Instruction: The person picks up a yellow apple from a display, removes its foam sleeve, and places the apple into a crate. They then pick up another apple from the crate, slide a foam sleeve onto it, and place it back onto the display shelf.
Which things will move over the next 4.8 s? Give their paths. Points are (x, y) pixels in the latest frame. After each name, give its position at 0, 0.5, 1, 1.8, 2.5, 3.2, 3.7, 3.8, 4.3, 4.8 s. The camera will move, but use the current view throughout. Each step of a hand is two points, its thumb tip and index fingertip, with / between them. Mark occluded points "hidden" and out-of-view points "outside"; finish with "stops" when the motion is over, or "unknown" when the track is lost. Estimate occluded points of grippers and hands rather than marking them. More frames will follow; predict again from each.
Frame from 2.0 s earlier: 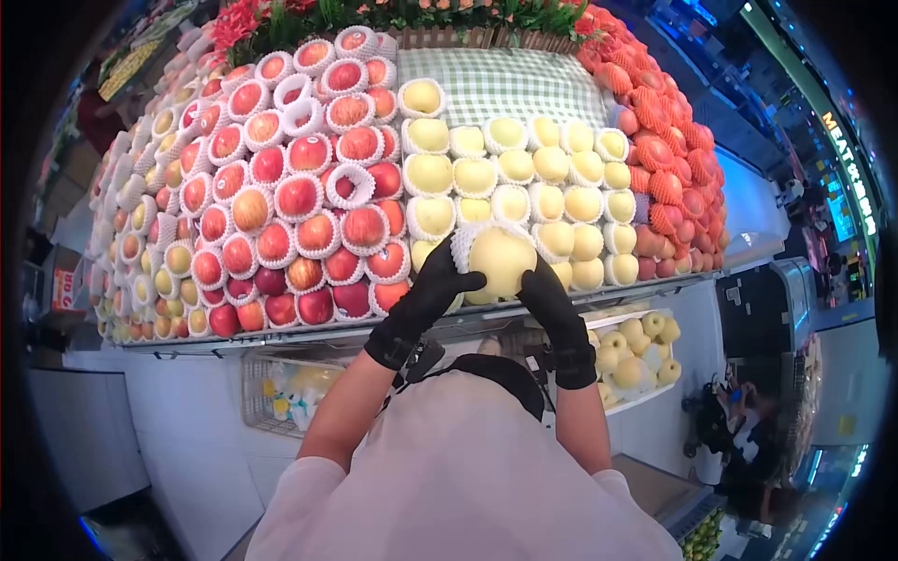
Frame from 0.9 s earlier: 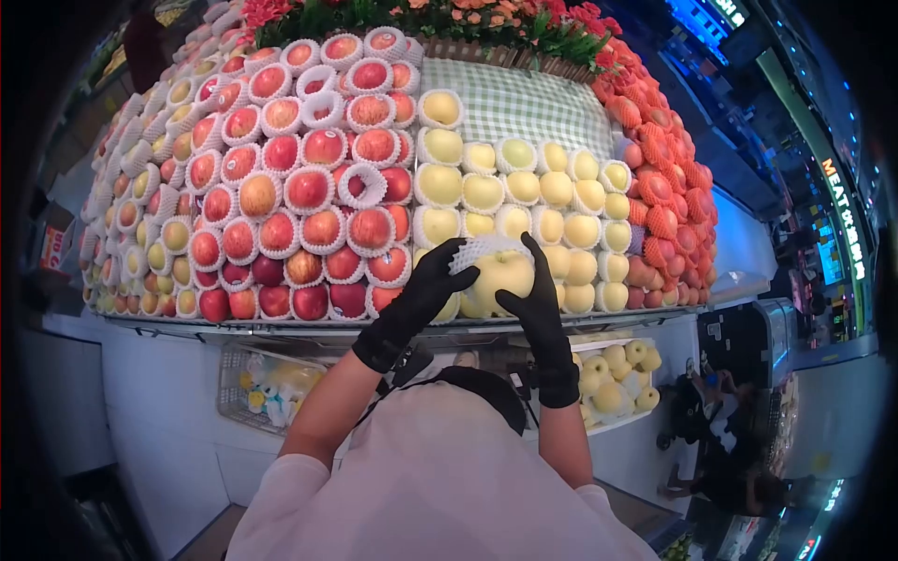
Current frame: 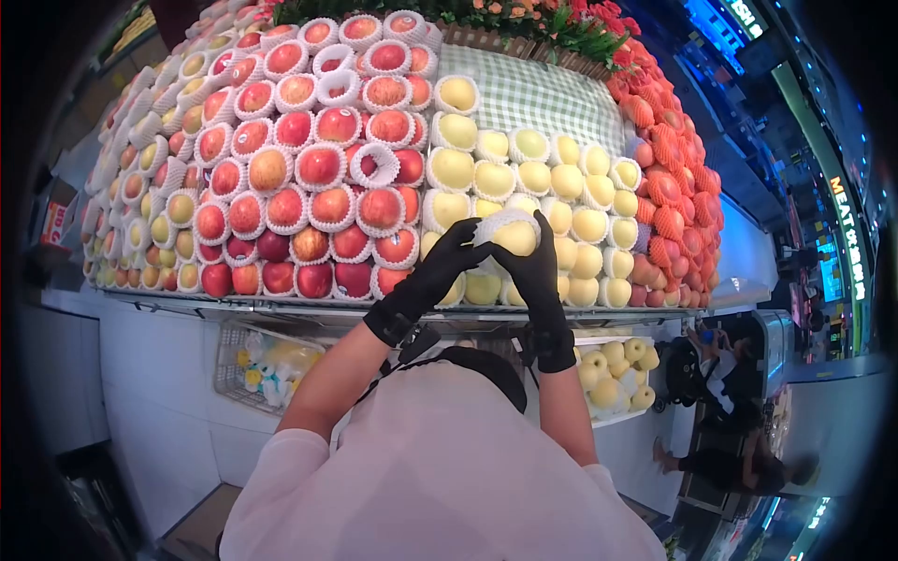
yellow apple: (512, 236) (480, 237) (484, 239) (476, 223) (489, 232) (496, 243) (477, 247) (479, 250) (484, 255) (493, 248)
white foam net sleeve: (498, 227) (479, 219) (481, 224) (472, 206) (498, 220) (506, 242) (458, 251) (459, 254) (465, 255) (508, 248)
left hand: (490, 247)/(489, 227) (482, 244)/(477, 213) (489, 256)/(479, 215) (481, 240)/(468, 201) (486, 257)/(463, 200) (506, 283)/(481, 205) (484, 289)/(470, 217) (488, 286)/(479, 223) (490, 283)/(480, 219) (502, 283)/(483, 214)
right hand: (495, 247)/(536, 212) (505, 231)/(510, 221) (524, 234)/(519, 230) (515, 240)/(515, 221) (503, 244)/(509, 220) (522, 243)/(519, 223) (515, 255)/(515, 232) (512, 257)/(511, 232) (515, 260)/(514, 230) (524, 259)/(518, 237)

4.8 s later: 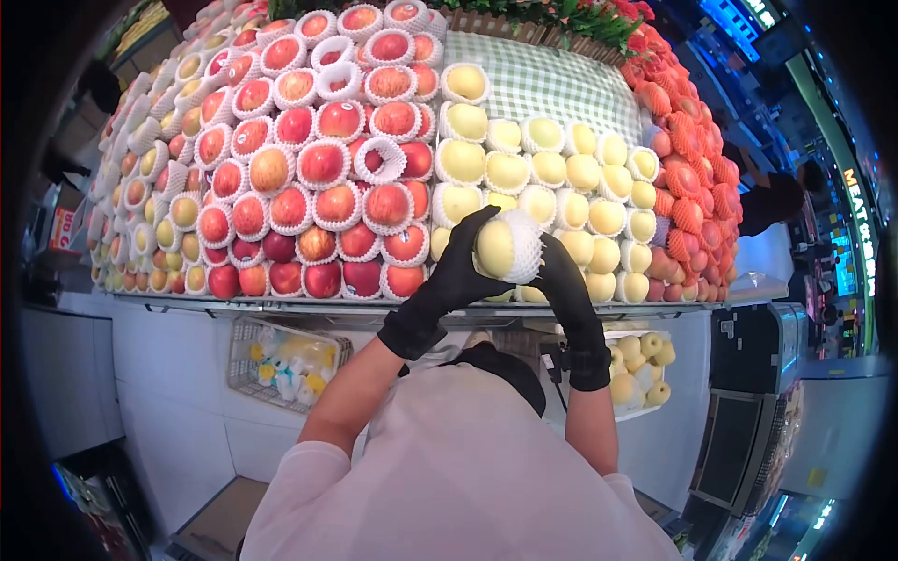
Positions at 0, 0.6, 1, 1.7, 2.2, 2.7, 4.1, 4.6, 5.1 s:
yellow apple: (505, 247) (543, 258) (532, 271) (538, 123) (524, 93) (515, 99) stops
white foam net sleeve: (522, 247) (545, 265) (546, 269) (551, 128) (533, 98) (525, 103) (510, 103) stops
left hand: (516, 284)/(494, 210) (531, 296)/(515, 218) (533, 301)/(528, 238) (535, 155)/(535, 92) (516, 109)/(532, 71) (502, 118)/(522, 78) (481, 233)/(479, 250) (477, 257)/(478, 274) (528, 293)/(518, 310)
right hand: (538, 259)/(533, 234) (546, 266)/(552, 243) (559, 263)/(544, 249) (618, 257)/(600, 252) (637, 269)/(622, 263) (635, 268)/(621, 260) (589, 286)/(582, 296) (581, 328)/(574, 326) (596, 368)/(593, 361)

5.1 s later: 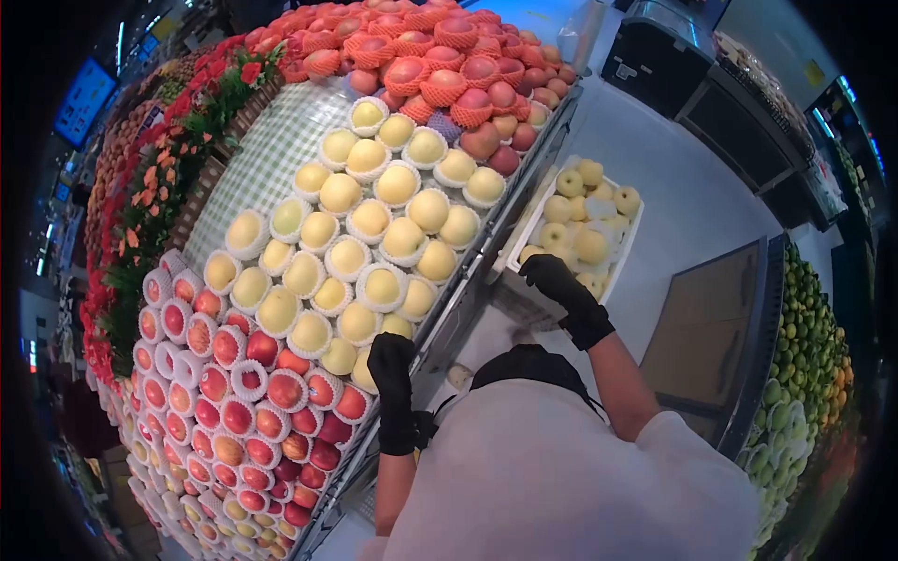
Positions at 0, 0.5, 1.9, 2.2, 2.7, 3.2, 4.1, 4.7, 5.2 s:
yellow apple: (602, 192) (602, 192) (602, 192) (593, 178) (598, 172) (606, 190) (594, 225) stops
left hand: (388, 338)/(401, 352) (494, 285)/(500, 289) (526, 299)/(520, 293) (524, 302)/(519, 297) (522, 301)/(516, 294) (553, 271)/(546, 260) (583, 241)/(573, 227) (576, 241)/(560, 225) (584, 243)/(569, 227)
right hand: (533, 277)/(525, 276) (606, 252)/(605, 253) (580, 165)/(593, 160) (578, 167)/(592, 164) (587, 166)/(604, 164) (609, 184)/(601, 180) (614, 218)/(592, 214) (595, 219)/(579, 216) (608, 229)/(585, 219)

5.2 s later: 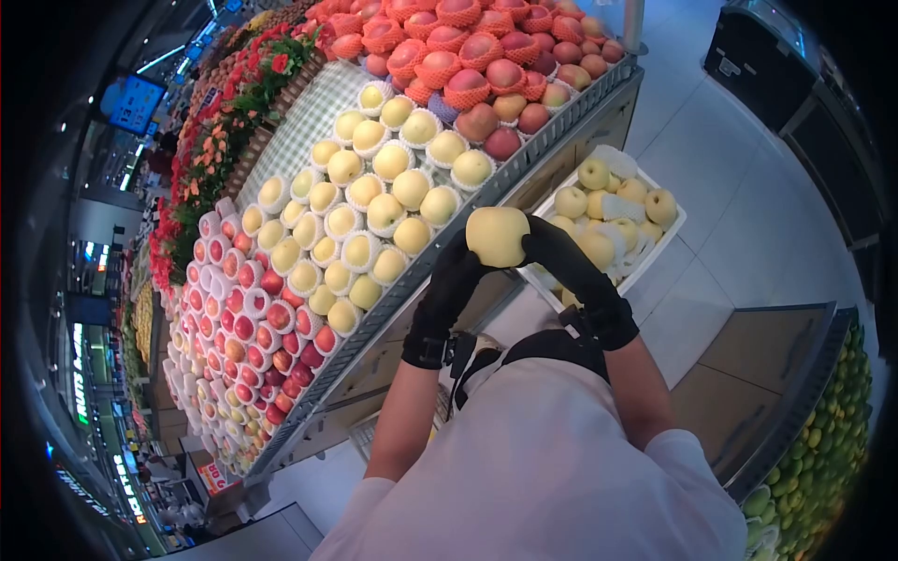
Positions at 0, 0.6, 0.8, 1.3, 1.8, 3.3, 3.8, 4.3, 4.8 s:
yellow apple: (498, 236) (507, 233) (511, 230) (509, 226) (529, 217) (528, 231) (519, 233) (505, 238) (474, 247)
left hand: (493, 249)/(493, 228) (489, 250)/(488, 226) (490, 244)/(491, 222) (485, 239)/(493, 217) (535, 240)/(519, 204) (532, 239)/(528, 208) (548, 259)/(531, 222) (539, 252)/(519, 232) (505, 261)/(488, 241)
right hand: (521, 239)/(510, 222) (533, 240)/(521, 220) (530, 237)/(517, 216) (536, 234)/(525, 219) (529, 242)/(545, 196) (523, 268)/(544, 207) (534, 264)/(542, 214) (595, 263)/(588, 249) (627, 257)/(624, 253)

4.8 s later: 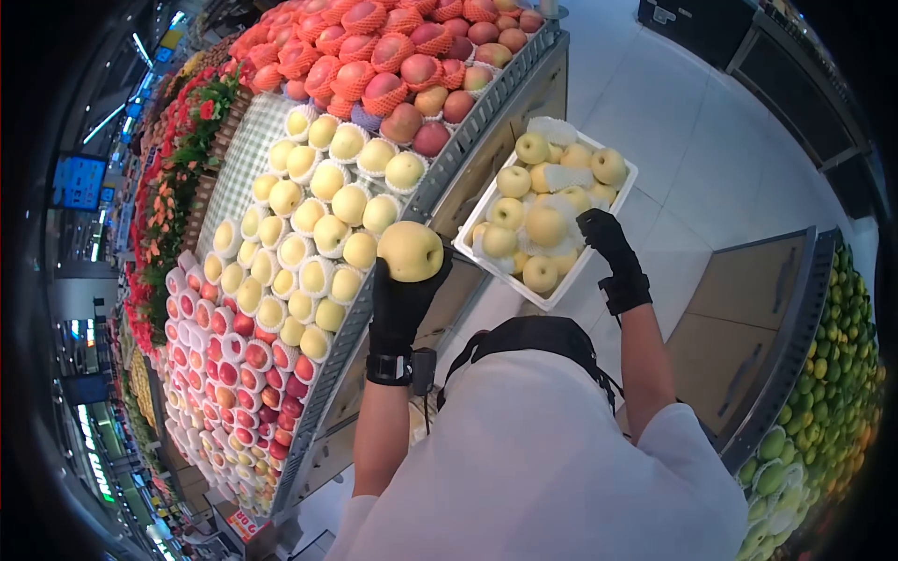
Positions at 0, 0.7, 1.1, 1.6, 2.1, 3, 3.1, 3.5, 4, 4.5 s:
yellow apple: (410, 252) (369, 279) (359, 284) (369, 275) (357, 277) (277, 298) (272, 294) (265, 305) (253, 311) (254, 304)
white foam net sleeve: (567, 177) (556, 174) (558, 178) (548, 171) (504, 193) (314, 252) (305, 257) (258, 287) (246, 294) (255, 288)
left hand: (441, 260)/(422, 243) (371, 282)/(379, 271) (381, 284)/(376, 275) (368, 286)/(378, 262) (321, 291)/(371, 263) (264, 311)/(285, 277) (257, 305)/(279, 275) (255, 316)/(269, 288) (250, 317)/(254, 294) (252, 305)/(253, 289)
right hand: (579, 225)/(576, 222) (566, 177)/(567, 165) (561, 164)/(569, 173) (558, 170)/(553, 156) (520, 184)/(512, 175) (338, 246)/(326, 232) (328, 248)/(312, 235) (282, 287)/(265, 275) (269, 289)/(255, 281) (271, 281)/(251, 260)

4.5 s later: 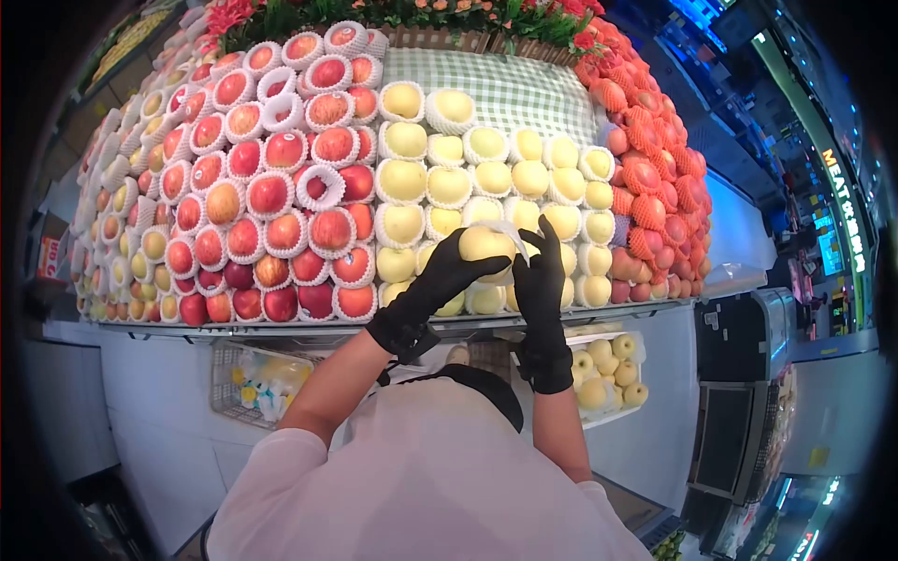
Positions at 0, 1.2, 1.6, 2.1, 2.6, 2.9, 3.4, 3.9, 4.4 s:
yellow apple: (487, 252) (496, 245) (492, 250) (492, 261) (475, 243) (476, 239) (482, 237) (448, 230) (454, 249)
white foam net sleeve: (511, 248) (471, 230) (489, 223) (488, 237) (474, 258) (474, 260) (500, 240) (433, 240) (451, 262)
left hand: (503, 263)/(498, 239) (453, 256)/(467, 221) (450, 261)/(471, 224) (461, 266)/(459, 221) (456, 239)/(468, 234) (452, 225)/(479, 230) (452, 235)/(460, 224) (421, 208)/(456, 206) (440, 226)/(460, 226)
right hand: (518, 260)/(535, 224) (493, 258)/(508, 229) (480, 266)/(505, 236) (481, 269)/(504, 239) (494, 249)/(492, 236) (493, 252)/(493, 234) (497, 245)/(507, 218) (475, 248)/(487, 221) (481, 252)/(489, 232)

